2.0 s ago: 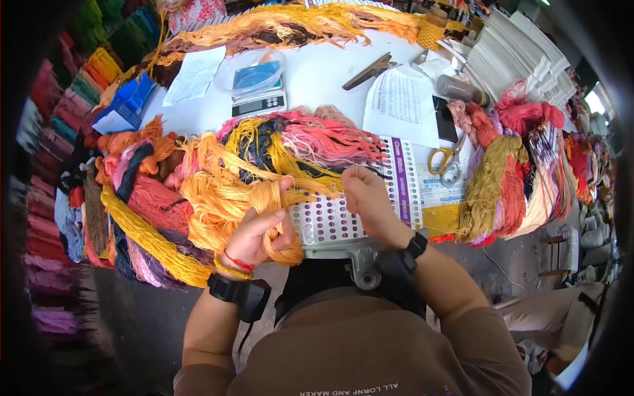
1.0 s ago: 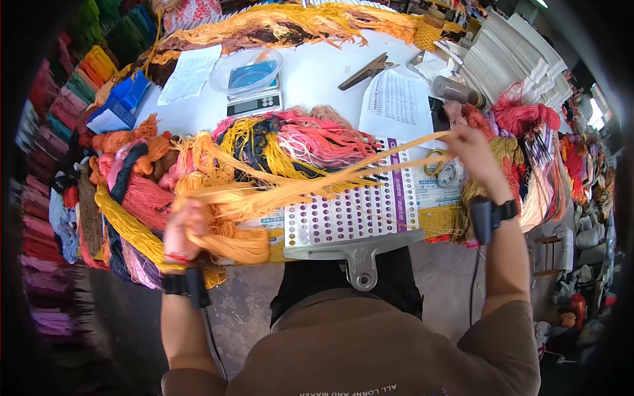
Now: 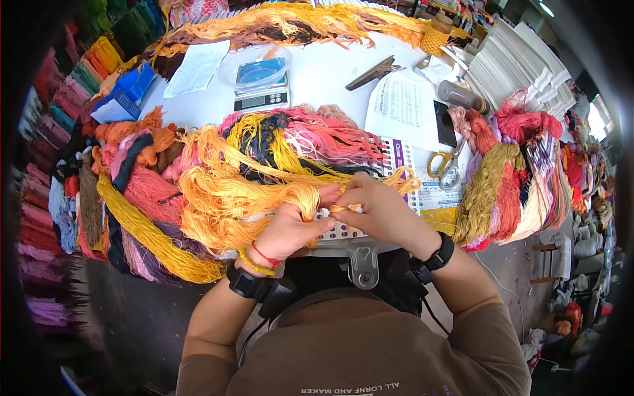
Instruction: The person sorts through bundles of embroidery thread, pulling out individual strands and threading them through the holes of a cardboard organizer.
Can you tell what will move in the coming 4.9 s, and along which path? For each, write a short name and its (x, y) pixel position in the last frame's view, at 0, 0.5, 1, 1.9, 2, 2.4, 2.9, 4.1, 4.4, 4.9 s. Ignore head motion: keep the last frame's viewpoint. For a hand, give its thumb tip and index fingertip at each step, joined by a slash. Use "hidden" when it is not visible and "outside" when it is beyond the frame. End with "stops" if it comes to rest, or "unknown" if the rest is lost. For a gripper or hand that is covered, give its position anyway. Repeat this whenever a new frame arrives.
light orange thread skein: (233, 205) (231, 207) (208, 204) (221, 196) (210, 190) (219, 188) (193, 195) (225, 201) stops
light orange thread strands: (398, 182) (339, 199) (451, 167) (416, 156) (416, 157) (400, 168) (416, 171) (407, 170) stops
left hand: (335, 223)/(337, 187) (319, 201)/(335, 190) (150, 176)/(158, 166) (212, 152)/(218, 152) (265, 166)/(271, 163) (261, 159)/(265, 152) (152, 144)/(158, 146) (316, 194)/(322, 201) (320, 194)/(322, 200) (328, 196)/(332, 194)
right hand: (339, 213)/(336, 205) (358, 183)/(351, 197) (525, 146)/(523, 141) (349, 196)/(354, 193) (349, 189)/(355, 189) (407, 150)/(406, 155) (344, 213)/(345, 210) (336, 204)/(337, 201) stops

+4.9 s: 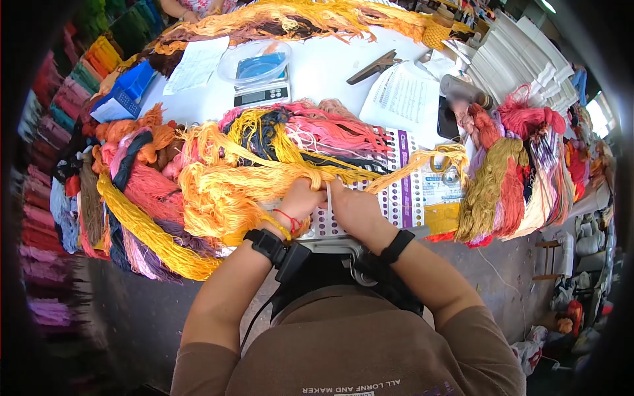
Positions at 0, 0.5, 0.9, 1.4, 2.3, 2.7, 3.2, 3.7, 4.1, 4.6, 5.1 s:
light orange thread skein: (228, 198) (228, 197) (220, 193) (230, 193) (231, 195) (200, 193) (235, 181) (234, 174) (259, 182) (269, 201) (263, 218)
light orange thread strands: (411, 164) (411, 165) (411, 170) (411, 172) (401, 188) (263, 179) (331, 183) (291, 183) (306, 177) hidden hidden
left hand: (330, 192)/(333, 189) (327, 196)/(327, 195) (296, 193)/(294, 190) (309, 181)/(320, 188) (304, 189)/(310, 189) (144, 162)/(147, 156) (316, 182)/(313, 188) (220, 168)/(224, 163) (246, 121)/(260, 144) (360, 194)/(379, 197) (344, 218)/(353, 205)
right hand: (338, 198)/(341, 193) (336, 200)/(344, 192) (343, 202)/(351, 191) (344, 196)/(353, 196) (330, 186)/(336, 184) (334, 188)/(339, 186) (346, 179)/(345, 175) (341, 198)/(345, 189) (341, 185)/(341, 181) (359, 221)/(355, 220) (365, 233)/(360, 232)

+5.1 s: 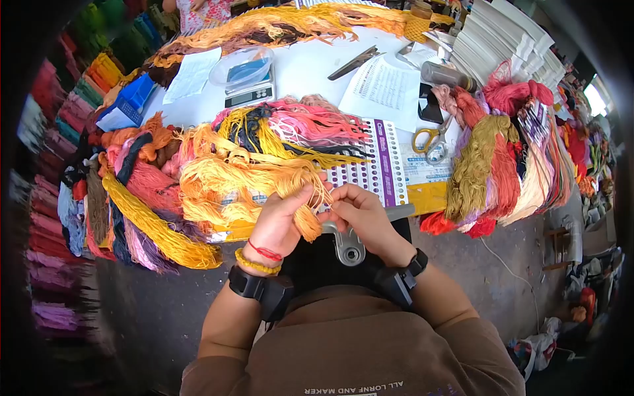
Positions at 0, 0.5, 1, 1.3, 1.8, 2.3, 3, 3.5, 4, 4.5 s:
light orange thread skein: (236, 188) (240, 194) (244, 190) (240, 189) (244, 185) (245, 183) (247, 186) stops
left hand: (306, 183)/(318, 174) (326, 208)/(332, 194) (311, 189)/(339, 193) (322, 198)/(333, 193) (316, 191)/(326, 188) (298, 178)/(328, 181) (311, 185)/(334, 188) (314, 184)/(340, 188) (292, 186)/(320, 187) (315, 183)/(341, 183)
right hand: (334, 201)/(329, 202) (360, 202)/(347, 205) (328, 206)/(321, 205) (327, 208)/(321, 210) (329, 204)/(328, 206) (339, 191)/(325, 196) (331, 196)/(323, 192) (327, 201)/(321, 205) (371, 186)/(347, 188) (329, 200)/(325, 203)

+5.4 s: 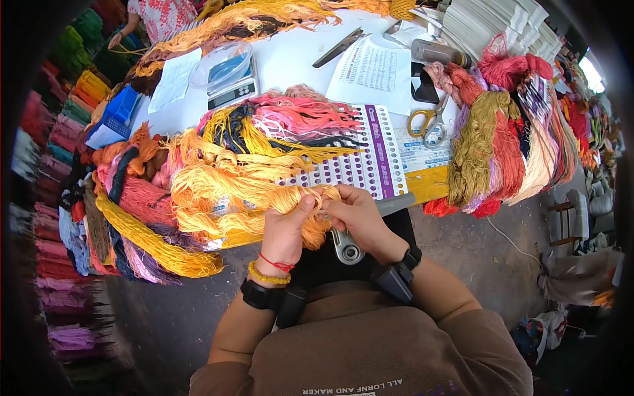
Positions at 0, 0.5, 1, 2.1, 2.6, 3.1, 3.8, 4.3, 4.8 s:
light orange thread skein: (234, 196) (232, 196) (232, 196) (236, 186) (199, 194) (189, 195) (205, 193) (192, 190) (211, 193)
light orange thread strands: hidden hidden hidden (316, 153) (425, 120) (391, 156) (477, 176) (525, 178) (500, 165)
left hand: (310, 196)/(315, 190) (295, 186)/(323, 186) (306, 197)/(318, 188) (211, 172)/(215, 174) (105, 172)/(113, 176) (117, 151)/(123, 151) (264, 198)/(257, 191) (247, 144)/(249, 137) (218, 177)/(221, 169)
right hand: (324, 201)/(316, 197) (319, 199)/(312, 197) (322, 197)/(315, 198) (363, 115)/(363, 122) (519, 120)/(518, 121) (511, 82)/(520, 93) (592, 149)/(588, 143) (602, 129)/(598, 131) (425, 104)/(425, 109)

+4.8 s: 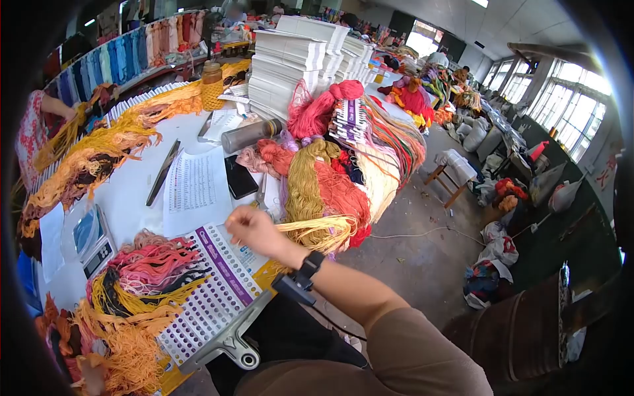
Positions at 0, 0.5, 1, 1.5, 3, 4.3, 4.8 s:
light orange thread skein: (127, 358) (127, 351) (120, 346) (128, 353) (135, 348) (132, 347) (126, 351)
light orange thread strands: (319, 231) (303, 239) (292, 245) (262, 266) (276, 260) (272, 268) (255, 277)
left hand: (124, 343)/(122, 335) (136, 342)/(133, 333) (151, 336)/(144, 323) (173, 314)/(180, 314) (181, 309)/(185, 310) (181, 309)/(183, 311) (162, 320)/(161, 318)
right hand: (228, 223)/(230, 226) (207, 273)/(212, 278) (208, 279)/(211, 283) (188, 303)/(192, 301) (193, 308)/(196, 305) (194, 309)/(197, 296) (199, 307)/(199, 295)

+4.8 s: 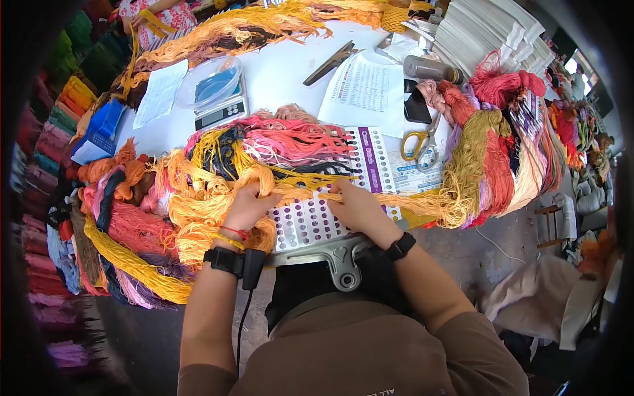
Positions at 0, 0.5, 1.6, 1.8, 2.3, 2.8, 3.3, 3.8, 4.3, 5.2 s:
light orange thread skein: (210, 216) (221, 220) (221, 226) (223, 227) (192, 219) (212, 210) (230, 224) (228, 240) (227, 244) (234, 236)
light orange thread strands: (411, 202) (411, 206) (264, 205) (267, 202) (226, 189) (301, 195) hidden hidden hidden hidden
left hand: (279, 199)/(278, 197) (315, 196)/(314, 186) (176, 221)/(181, 214) (181, 222)/(186, 215) (114, 181)/(122, 175) (288, 202)/(289, 199) (309, 204)/(324, 202) (299, 237)/(306, 221) (309, 256)/(296, 219) (302, 243)/(303, 220)
right hand: (332, 204)/(338, 191) (331, 203)/(334, 204) (323, 194)/(320, 189) (328, 184)/(327, 183) (327, 200)/(331, 190) (326, 209)/(326, 204) (312, 225)/(313, 222) (316, 244)/(313, 245) (314, 259)/(314, 258) (336, 242)/(330, 245)

